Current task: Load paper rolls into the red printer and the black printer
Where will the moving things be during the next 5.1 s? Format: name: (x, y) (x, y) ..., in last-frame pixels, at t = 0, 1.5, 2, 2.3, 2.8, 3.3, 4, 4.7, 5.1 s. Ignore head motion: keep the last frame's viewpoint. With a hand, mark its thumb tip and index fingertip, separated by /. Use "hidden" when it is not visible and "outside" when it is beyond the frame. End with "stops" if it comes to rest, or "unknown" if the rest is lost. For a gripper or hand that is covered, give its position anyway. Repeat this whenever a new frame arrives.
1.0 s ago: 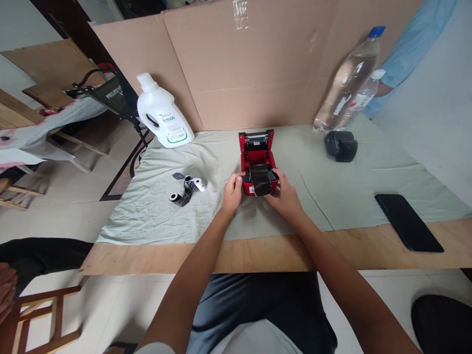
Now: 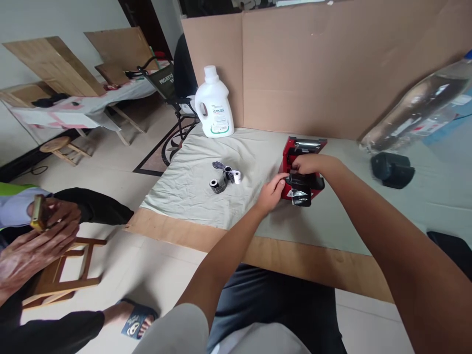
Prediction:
red printer with black lid: (302, 174) (292, 171) (291, 171) (296, 170) (300, 171) (303, 173) stops
black paper roll with white end: (216, 185) (216, 185) (215, 180) (235, 168) (305, 170) (296, 168) hidden hidden hidden
left hand: (283, 180)/(290, 175) (279, 172)/(292, 172) (291, 186)/(287, 170) (284, 180)/(285, 172) (295, 191)/(295, 177) (293, 189)/(301, 185) (293, 189)/(300, 182) (288, 184)/(286, 171) (272, 170)/(272, 163)

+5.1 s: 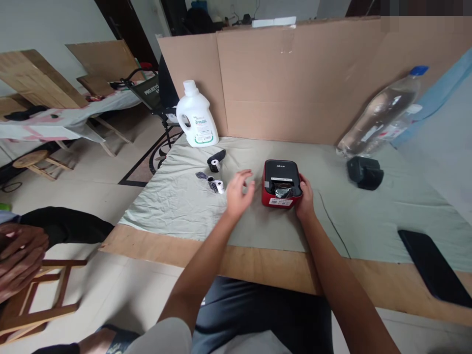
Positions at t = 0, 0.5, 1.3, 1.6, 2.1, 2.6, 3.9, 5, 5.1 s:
red printer with black lid: (282, 183) (281, 182) (280, 183) (277, 181) (208, 144) (207, 147) stops
small black printer: (365, 173) (365, 173) (365, 173) (365, 173) (365, 173) (365, 173) (314, 170) (281, 190) (281, 190)
black paper roll with white end: (214, 164) (213, 161) (186, 186) stops
left hand: (250, 179)/(251, 172) (211, 165)/(218, 164) (194, 176)/(193, 171) (267, 178)/(268, 179) (201, 143)/(200, 146) (199, 145)/(197, 149) (257, 237)/(267, 226) stops
right hand: (300, 181)/(298, 174) (300, 182)/(295, 176) (298, 188)/(297, 181) (276, 200)/(289, 178) unknown

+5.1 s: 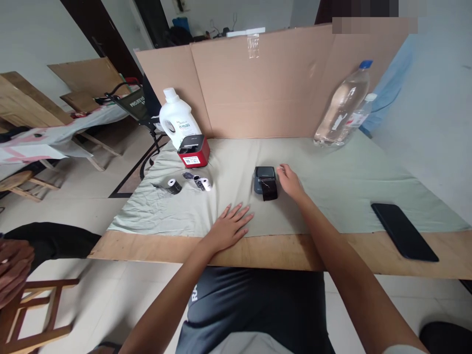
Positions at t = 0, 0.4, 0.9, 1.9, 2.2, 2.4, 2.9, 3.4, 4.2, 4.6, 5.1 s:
left hand: (247, 230)/(254, 217) (247, 231)/(254, 217) (239, 188)/(242, 187) (253, 178)/(257, 170) (254, 179)/(259, 170) (254, 179)/(258, 169) (255, 179)/(257, 169) (255, 180)/(257, 169) (255, 180)/(254, 175) (257, 179)/(254, 174) (253, 179)/(258, 177)
right hand: (277, 168)/(276, 167) (288, 167)/(280, 169) (279, 172)/(275, 168) (277, 182)/(272, 171) stops

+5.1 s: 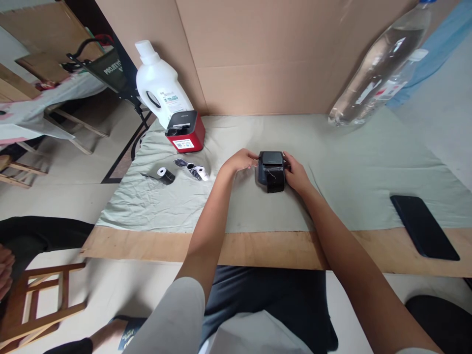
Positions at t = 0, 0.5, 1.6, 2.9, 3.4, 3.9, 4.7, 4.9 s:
black paper roll with white end: (165, 175) (165, 175) (165, 175) (165, 175) (164, 174) (208, 165) (272, 159) (271, 160)
slim black paper roll: hidden hidden (272, 163) (204, 154) stops
left hand: (256, 166)/(262, 164) (256, 163)/(264, 159) (263, 161)/(265, 165) (265, 183)/(267, 177) (264, 185)/(263, 170) (258, 185)/(261, 184) (264, 187)/(274, 183) (267, 189)/(276, 185)
right hand: (281, 170)/(279, 151) (281, 170)/(279, 150) (275, 162)/(271, 160) (196, 155)/(200, 147) (164, 177)/(159, 178) (206, 169)/(201, 164) (274, 159)/(264, 154) (274, 159)/(264, 155)

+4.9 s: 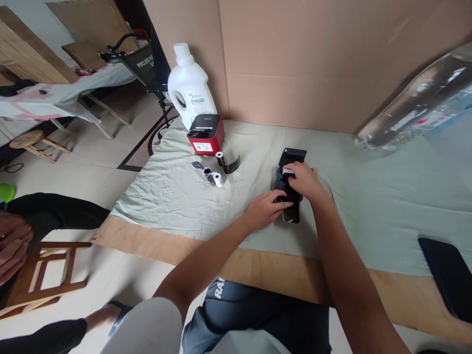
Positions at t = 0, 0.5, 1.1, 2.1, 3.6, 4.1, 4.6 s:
left hand: (282, 207)/(292, 205) (281, 205)/(293, 203) (283, 211)/(297, 211) (286, 213)/(299, 213) unknown
right hand: (293, 177)/(282, 170) (290, 173)/(288, 172) (302, 170)/(306, 170) (288, 180)/(293, 171) (301, 180)/(298, 184) stops

